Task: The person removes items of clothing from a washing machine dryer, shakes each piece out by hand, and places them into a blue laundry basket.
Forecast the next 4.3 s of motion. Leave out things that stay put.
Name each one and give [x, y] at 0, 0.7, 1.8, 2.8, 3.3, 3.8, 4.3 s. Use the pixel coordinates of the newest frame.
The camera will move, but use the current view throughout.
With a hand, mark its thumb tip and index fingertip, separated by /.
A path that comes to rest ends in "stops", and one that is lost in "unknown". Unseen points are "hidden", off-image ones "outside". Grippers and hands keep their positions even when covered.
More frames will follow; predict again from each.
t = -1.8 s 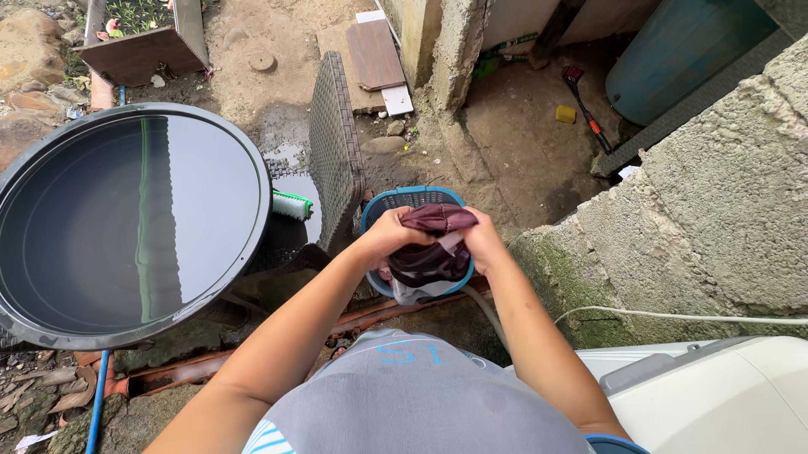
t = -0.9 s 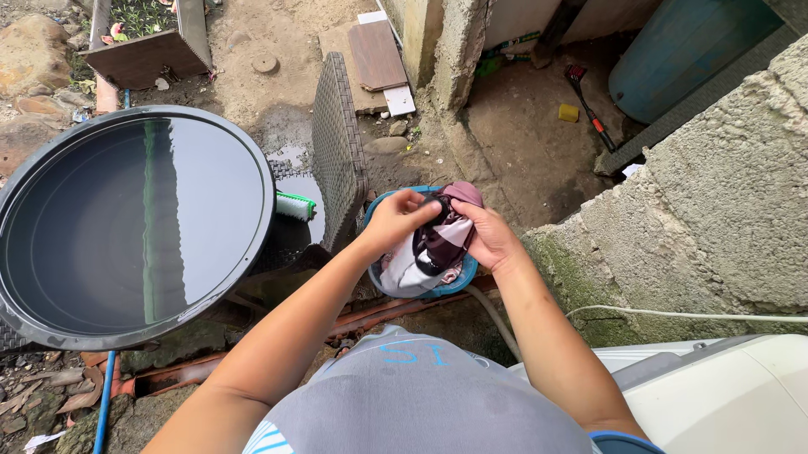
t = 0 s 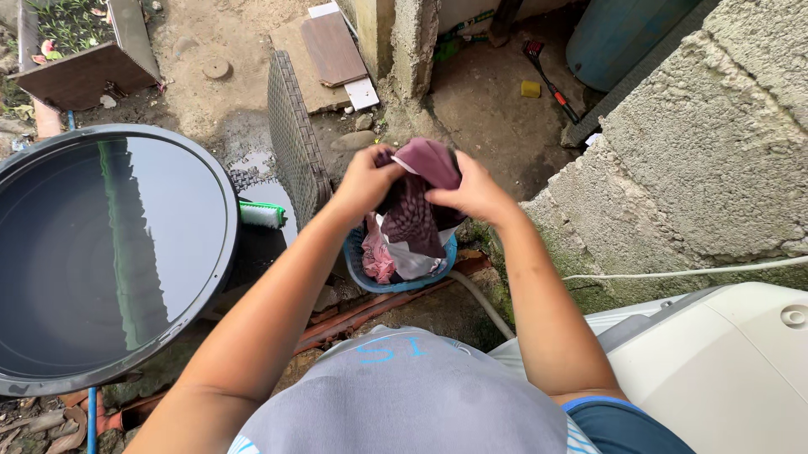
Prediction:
left hand: [411, 173]/[411, 164] [399, 170]/[403, 155] [401, 154]/[413, 157] [408, 162]/[414, 154] [403, 175]/[403, 170] [397, 154]/[404, 150] [397, 165]/[409, 158]
right hand: [434, 191]/[439, 168] [458, 148]/[443, 151] [439, 199]/[436, 191] [447, 159]/[437, 158] [447, 150]/[432, 151] [434, 169]/[427, 158] [431, 176]/[424, 167]

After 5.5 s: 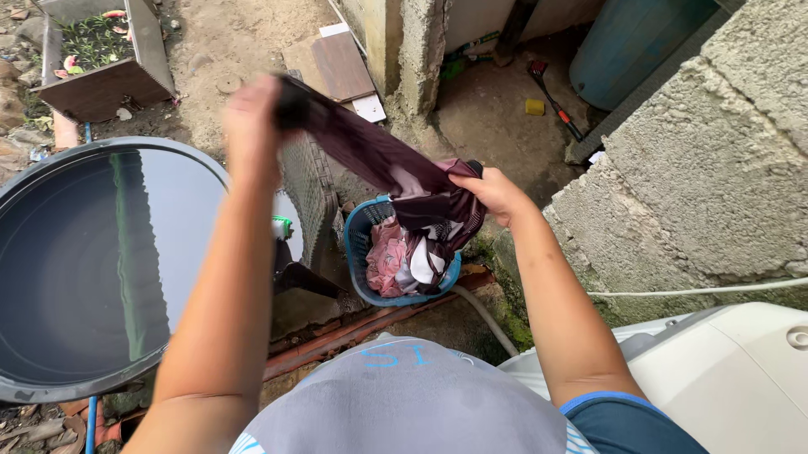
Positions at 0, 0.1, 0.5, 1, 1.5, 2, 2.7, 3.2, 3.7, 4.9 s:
maroon and white long-sleeved shirt: [417, 195] [411, 182] [446, 200] [400, 196] [401, 200] [412, 183] [409, 194] [400, 200] [443, 119] [411, 219]
left hand: [269, 87]/[276, 96] [191, 52]/[203, 61] [428, 195]/[426, 173] [400, 135]/[419, 138] [365, 131]/[382, 139] [411, 138]/[411, 132] [403, 150]/[410, 145] [364, 134]/[394, 148] [376, 102]/[383, 105] [399, 180]/[390, 180]
right hand: [453, 175]/[446, 175] [466, 171]/[455, 174] [452, 147]/[437, 133] [451, 188]/[441, 192] [432, 177]/[420, 172] [444, 187]/[440, 182] [465, 145]/[455, 127] [445, 172]/[444, 163] outside [458, 216]/[464, 209]

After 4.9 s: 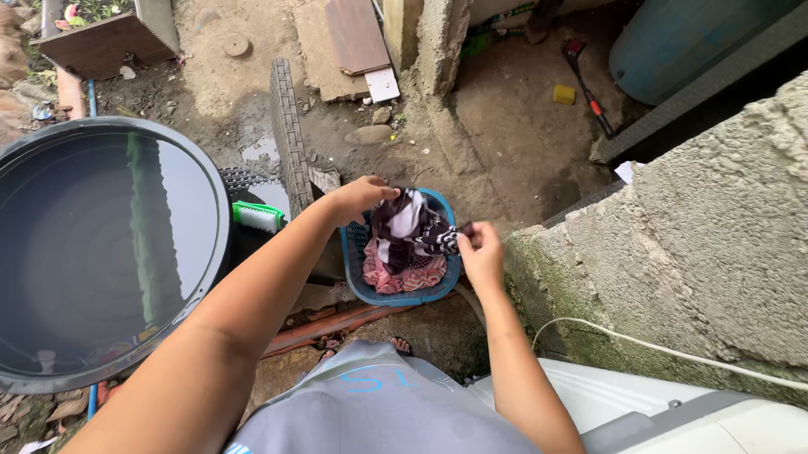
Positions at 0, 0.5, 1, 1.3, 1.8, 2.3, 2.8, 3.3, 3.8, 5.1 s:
maroon and white long-sleeved shirt: [409, 230] [408, 274] stops
left hand: [397, 193]/[388, 189] [343, 261]/[348, 260] [406, 320]/[412, 315] outside outside outside outside outside outside outside
right hand: [459, 238]/[467, 231] [430, 302]/[432, 304] [427, 358]/[425, 344] outside outside outside outside outside outside outside/[454, 446]

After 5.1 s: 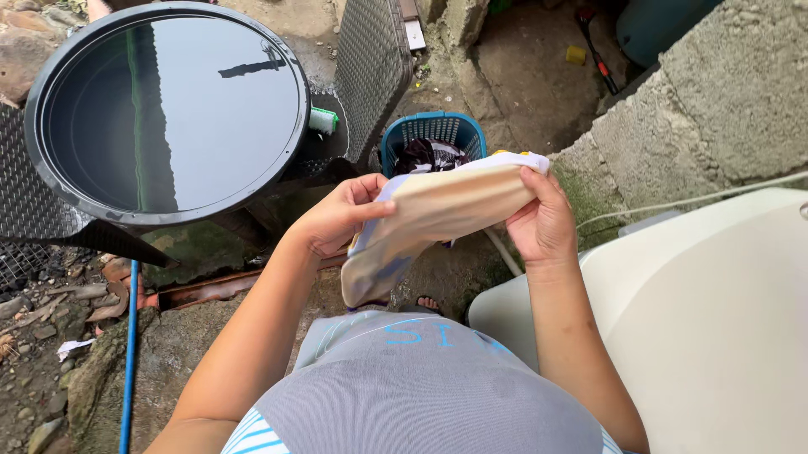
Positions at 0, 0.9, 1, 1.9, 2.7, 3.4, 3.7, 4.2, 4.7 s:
yellow and purple basketball jersey: [429, 212] [445, 227] [451, 210] [435, 218] [402, 236] [437, 210] [439, 213] [456, 177] [386, 202]
left hand: [394, 202]/[398, 199] [433, 155]/[455, 164] [441, 143]/[477, 159] [433, 173]/[460, 177] [400, 185]/[414, 179] [396, 234]/[381, 225] [428, 183]/[433, 175] [409, 147]/[423, 144] [369, 130]/[372, 119]
right hand: [530, 170]/[521, 151] [465, 221]/[481, 175] [450, 208]/[452, 170] [437, 248]/[430, 217] [428, 225]/[417, 218] [490, 140]/[477, 138] [453, 182]/[437, 174] [532, 159]/[542, 137] [453, 254]/[447, 229]

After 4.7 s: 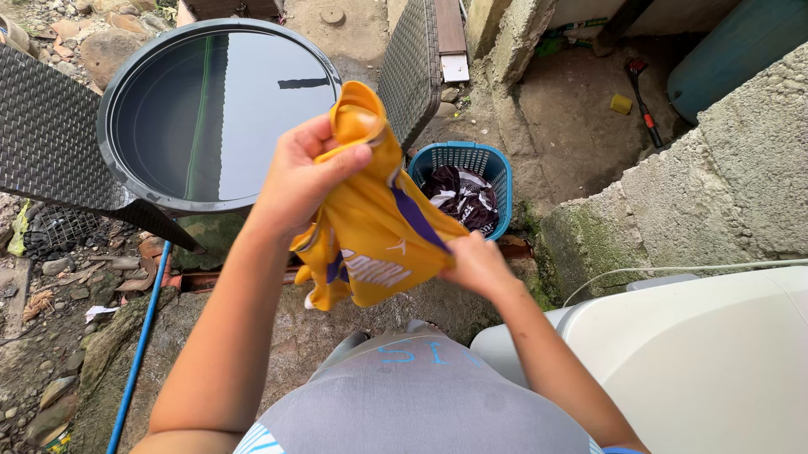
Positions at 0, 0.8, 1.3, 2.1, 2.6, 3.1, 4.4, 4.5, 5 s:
yellow and purple basketball jersey: [376, 214] [386, 204] [389, 258] [407, 218] [391, 265] [447, 221] [457, 200] stops
left hand: [361, 146]/[368, 137] [248, 209]/[323, 216] [266, 215]/[264, 207] [260, 131]/[273, 151] [388, 246]/[405, 238] [363, 211]/[369, 208] outside outside outside
right hand: [446, 277]/[444, 252] [492, 189]/[442, 197] [512, 206]/[514, 197] [542, 150]/[542, 150] [417, 251]/[429, 204] [466, 186]/[465, 180] outside outside outside

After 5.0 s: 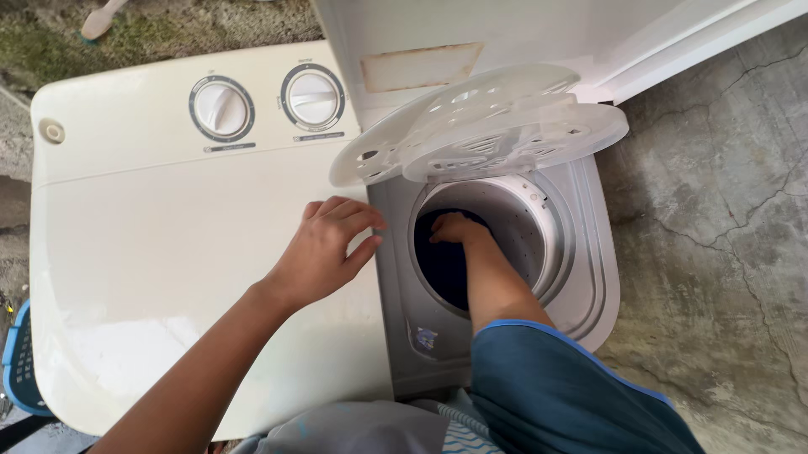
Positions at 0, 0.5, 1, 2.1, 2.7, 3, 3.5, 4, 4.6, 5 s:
royal blue garment: [444, 262] [465, 239] [466, 227] outside outside outside outside outside outside outside
left hand: [374, 241]/[381, 228] [348, 233]/[353, 223] [386, 250]/[388, 220] outside outside outside outside outside outside outside
right hand: [430, 241]/[432, 231] [427, 282]/[427, 264] [455, 232]/[450, 230] outside outside outside outside outside outside outside

